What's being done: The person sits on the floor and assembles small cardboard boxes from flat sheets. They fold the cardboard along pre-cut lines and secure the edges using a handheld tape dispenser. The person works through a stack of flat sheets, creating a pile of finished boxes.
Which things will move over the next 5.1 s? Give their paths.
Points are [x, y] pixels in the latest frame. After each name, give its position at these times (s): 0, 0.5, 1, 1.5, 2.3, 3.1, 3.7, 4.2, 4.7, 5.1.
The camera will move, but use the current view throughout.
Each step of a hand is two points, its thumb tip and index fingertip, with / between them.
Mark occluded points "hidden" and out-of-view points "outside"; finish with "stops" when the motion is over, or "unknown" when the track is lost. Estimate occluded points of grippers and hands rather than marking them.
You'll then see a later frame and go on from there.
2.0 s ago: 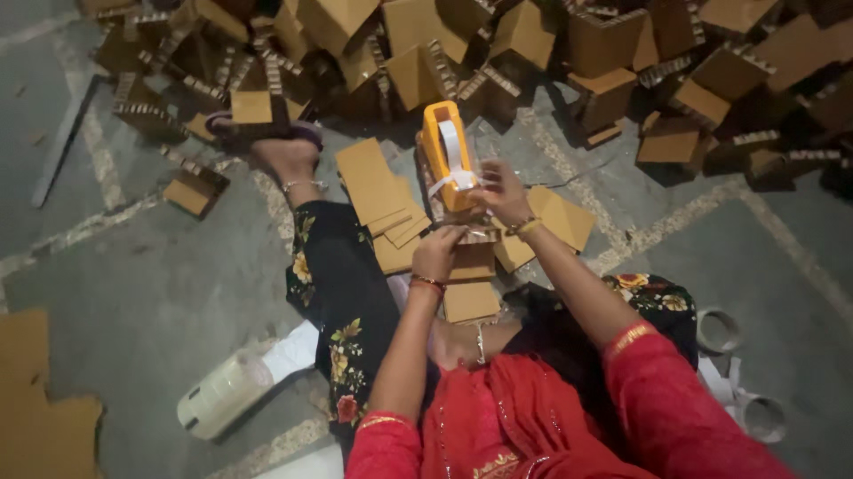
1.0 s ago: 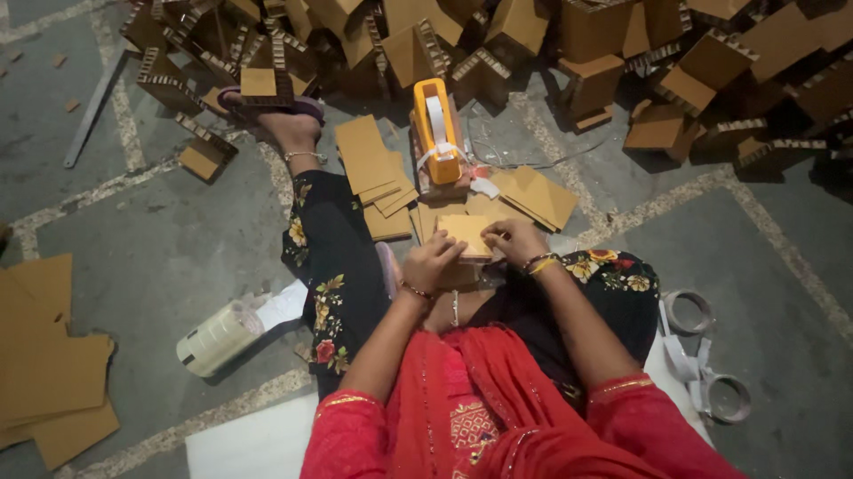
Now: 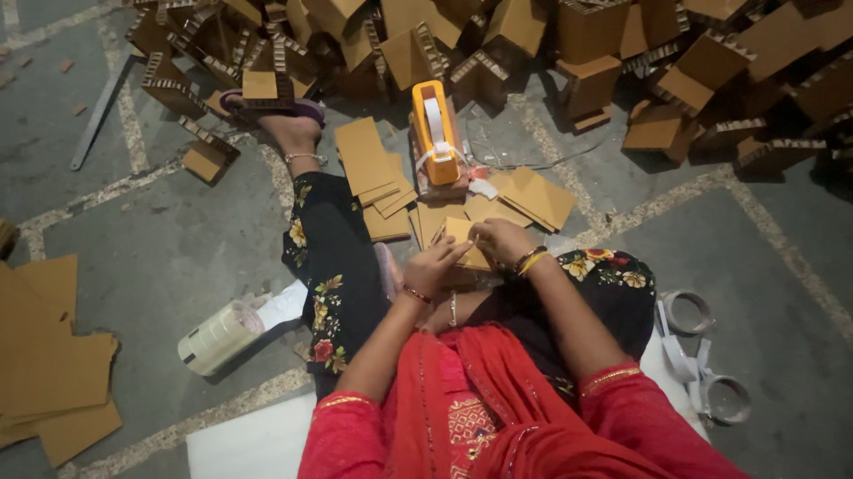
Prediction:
folded cardboard box piece: [464, 243] [457, 236] [457, 234] [459, 237] [454, 235] [469, 241] [461, 240] [493, 216] [465, 192] [465, 192]
left hand: [456, 258]/[469, 241] [456, 262]/[466, 238] [457, 258]/[469, 239] [459, 263]/[467, 242] [454, 264]/[464, 248] [456, 270]/[460, 257] [453, 262]/[456, 249] [452, 366]/[455, 326] [422, 357]/[433, 320] [342, 278]/[353, 248]
right hand: [476, 245]/[474, 239] [480, 244]/[482, 243] [480, 249]/[485, 247] [484, 250]/[482, 244] [482, 259]/[487, 246] [478, 236]/[484, 211] [472, 237]/[475, 215] [530, 218]/[525, 193] [464, 142]/[469, 126] [445, 87]/[436, 57]

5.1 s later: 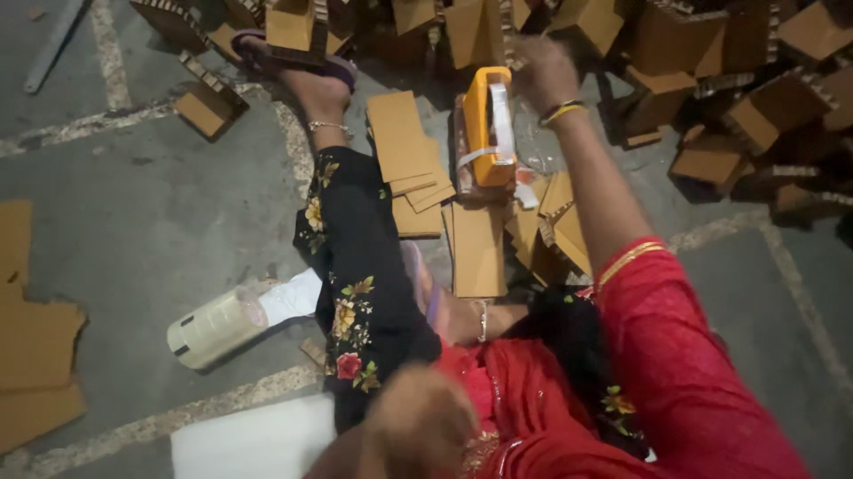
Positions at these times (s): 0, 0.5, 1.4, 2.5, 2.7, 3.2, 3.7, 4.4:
used-up white tape roll: [500, 109] [500, 109] [494, 111] [502, 219] [480, 286] [481, 276] [478, 287] [476, 290]
black tape dispenser spool: hidden hidden hidden [480, 216] [470, 286] [469, 275] [467, 286] [468, 286]
left hand: [437, 356]/[444, 312] [462, 271]/[457, 261] [467, 279]/[465, 276] [468, 275]/[464, 257] [481, 287]/[472, 264] [472, 284]/[460, 263] [472, 293]/[461, 274] [473, 293]/[461, 277]
right hand: [507, 88]/[506, 52] [511, 94]/[516, 52] [492, 139]/[486, 79] [508, 254]/[478, 193] [497, 319]/[489, 266] [490, 283]/[503, 268] [485, 295]/[498, 281] [481, 292]/[499, 288]

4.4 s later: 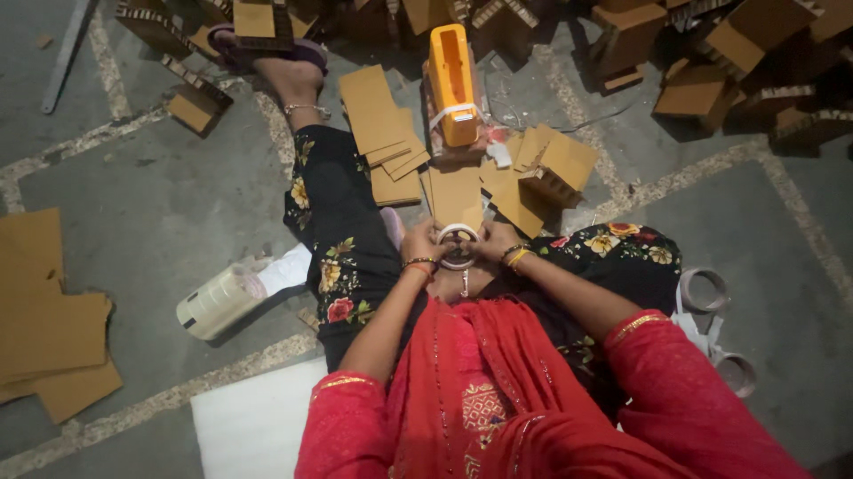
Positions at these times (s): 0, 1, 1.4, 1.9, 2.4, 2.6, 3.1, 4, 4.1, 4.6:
used-up white tape roll: [457, 245] [482, 232] [773, 189] hidden hidden hidden hidden hidden hidden hidden
black tape dispenser spool: [457, 246] [451, 242] [456, 234] [447, 236] [446, 232] [446, 232] hidden hidden hidden hidden
wrapped pack of tape rolls: [220, 302] [220, 302] [220, 302] [220, 302] [238, 288] [270, 273] [432, 228] [449, 239] [448, 241] [454, 256]
left hand: [454, 248]/[442, 234] [454, 238]/[436, 231] [457, 278]/[462, 247] [424, 252]/[418, 240] [219, 286]/[210, 304] [244, 275]/[253, 292] [422, 243]/[419, 234] [429, 235]/[432, 232] [428, 235]/[431, 233] [442, 239]/[427, 226]
right hand: [464, 248]/[483, 243] [486, 231]/[495, 219] [730, 182]/[696, 146] [667, 157]/[643, 163] [612, 151]/[604, 158] [581, 160]/[575, 160] [478, 240]/[486, 210] [490, 246]/[477, 222] [493, 249]/[477, 226] [498, 254]/[500, 247]

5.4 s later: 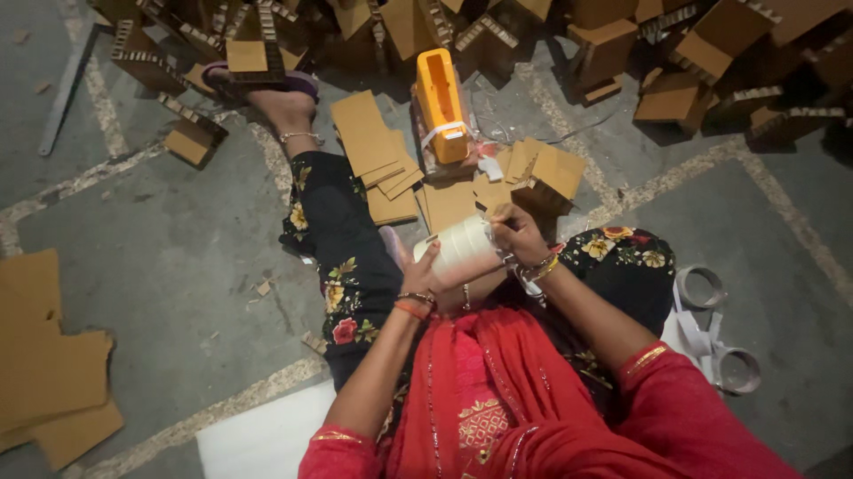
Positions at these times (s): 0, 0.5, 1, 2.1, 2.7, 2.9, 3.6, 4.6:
wrapped pack of tape rolls: [460, 251] [431, 245] [446, 244] [474, 231] [459, 239] [454, 246] [469, 257] [443, 254]
left hand: [437, 245]/[399, 230] [416, 245]/[421, 243] [436, 253]/[420, 240] [469, 253]/[470, 242] [440, 253]/[412, 224] [449, 266]/[445, 248] [453, 298]/[453, 286] [405, 245]/[414, 247]
right hand: [496, 227]/[500, 224] [491, 220]/[486, 200] [484, 217]/[487, 219] [547, 179]/[538, 189] [567, 177]/[556, 179] [585, 165]/[568, 166] [499, 226]/[496, 213] [483, 240]/[470, 232]

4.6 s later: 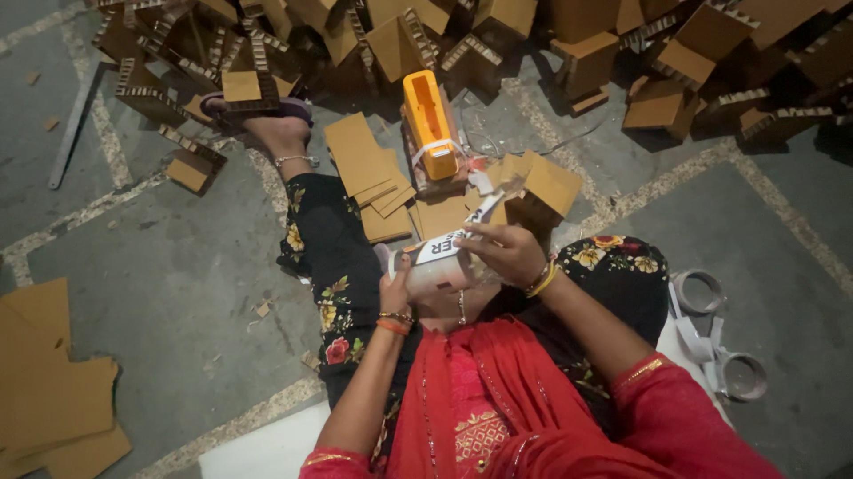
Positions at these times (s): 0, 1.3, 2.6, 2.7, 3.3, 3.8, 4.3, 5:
wrapped pack of tape rolls: [440, 266] [462, 289] [454, 291] [453, 290] [449, 287] [455, 290] [460, 282] [348, 249]
left hand: [405, 259]/[414, 262] [448, 313]/[434, 314] [450, 277]/[443, 271] [448, 275]/[442, 269] [428, 273]/[425, 269] [443, 279]/[432, 262] [478, 291]/[440, 243] [343, 258]/[326, 252]
right hand: [475, 250]/[460, 243] [482, 285]/[473, 279] [463, 281]/[462, 269] [464, 279]/[460, 265] [487, 268]/[486, 260] [462, 283]/[459, 267] [462, 283]/[466, 276] [537, 198]/[511, 208]

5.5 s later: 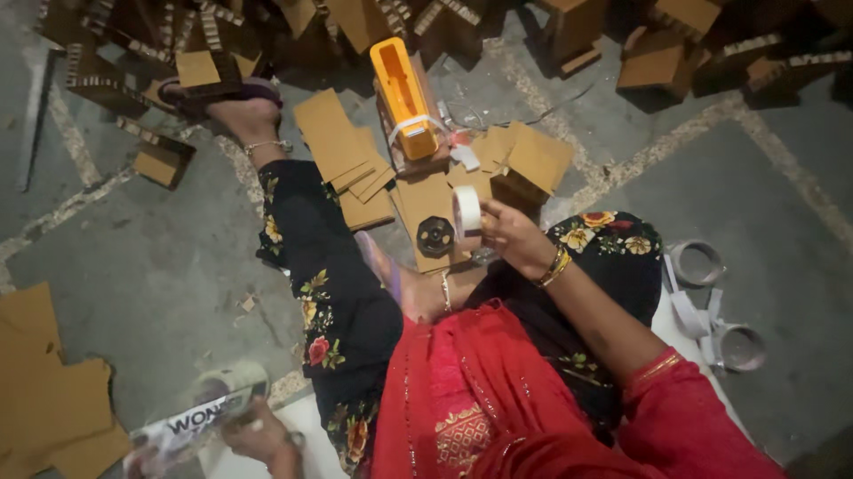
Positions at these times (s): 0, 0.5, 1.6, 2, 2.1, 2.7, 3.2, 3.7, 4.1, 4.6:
wrapped pack of tape rolls: [224, 404] [238, 384] stops
new clear tape roll: [467, 217] [451, 248] [451, 276] [457, 279] [457, 279] [450, 285] [457, 274] [458, 271] [440, 255] [464, 267]
left hand: [269, 389]/[240, 404] [387, 290]/[375, 271] [450, 293]/[441, 271] [452, 299]/[442, 279] [456, 302]/[441, 283] [460, 313]/[439, 279] [452, 308]/[446, 279] [450, 291]/[439, 266] [417, 267]/[410, 251] [452, 298]/[437, 270]
right hand: [481, 221]/[464, 203] [464, 254]/[455, 248] [458, 295]/[448, 269] [466, 296]/[459, 272] [470, 298]/[459, 273] [469, 295]/[453, 277] [468, 293]/[454, 269] [451, 267]/[445, 237] [430, 292]/[419, 261] [477, 243]/[460, 243]

